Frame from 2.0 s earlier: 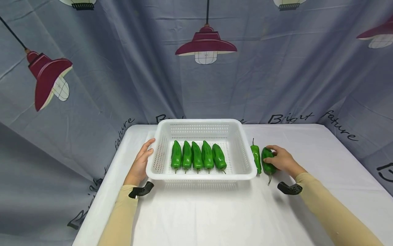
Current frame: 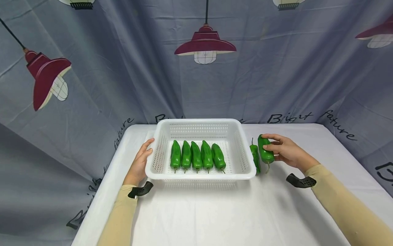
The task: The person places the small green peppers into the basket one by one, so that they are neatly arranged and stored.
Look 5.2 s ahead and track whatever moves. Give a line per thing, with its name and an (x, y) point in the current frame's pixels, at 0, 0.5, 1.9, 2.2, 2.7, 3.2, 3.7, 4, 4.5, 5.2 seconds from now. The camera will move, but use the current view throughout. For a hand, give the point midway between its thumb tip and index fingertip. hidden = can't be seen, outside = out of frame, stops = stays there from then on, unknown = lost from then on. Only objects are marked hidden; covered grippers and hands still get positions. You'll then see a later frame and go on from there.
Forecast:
plump dark green pepper: (265, 149) (253, 140) (226, 152) (225, 154) stops
right hand: (266, 142) (253, 133) (222, 146) (222, 148) (225, 149) (225, 151) (224, 152) (224, 152) (227, 152) (230, 146)

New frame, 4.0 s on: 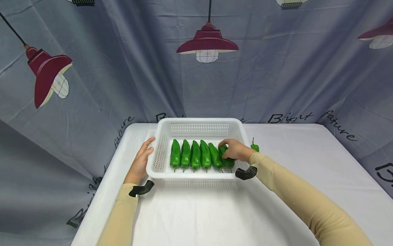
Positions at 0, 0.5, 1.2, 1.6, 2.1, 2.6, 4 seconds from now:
right hand: (225, 151) (228, 151) (231, 146) (238, 138) (261, 138) (276, 143) (271, 152)

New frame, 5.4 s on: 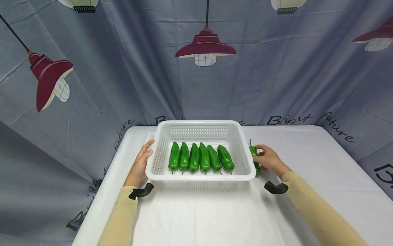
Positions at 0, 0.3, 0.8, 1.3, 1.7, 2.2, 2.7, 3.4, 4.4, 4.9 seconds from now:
bright green pepper with thin stem: (255, 159) (255, 160) (255, 161) (256, 162) (257, 161) (258, 163) (263, 158) (263, 158) (257, 148) (249, 141)
right hand: (258, 153) (259, 152) (259, 151) (258, 152) (262, 152) (259, 154) (265, 149) (268, 150) (261, 139) (254, 133)

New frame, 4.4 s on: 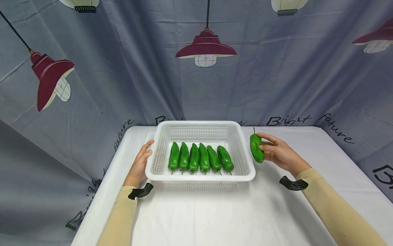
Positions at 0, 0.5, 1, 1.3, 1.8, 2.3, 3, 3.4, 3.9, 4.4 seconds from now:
bright green pepper with thin stem: (257, 148) (248, 141) (233, 140) (222, 140) (207, 146) (202, 151) (198, 157) stops
right hand: (261, 140) (254, 134) (238, 132) (227, 132) (213, 139) (209, 145) (208, 149) (217, 145) (238, 142) (262, 147)

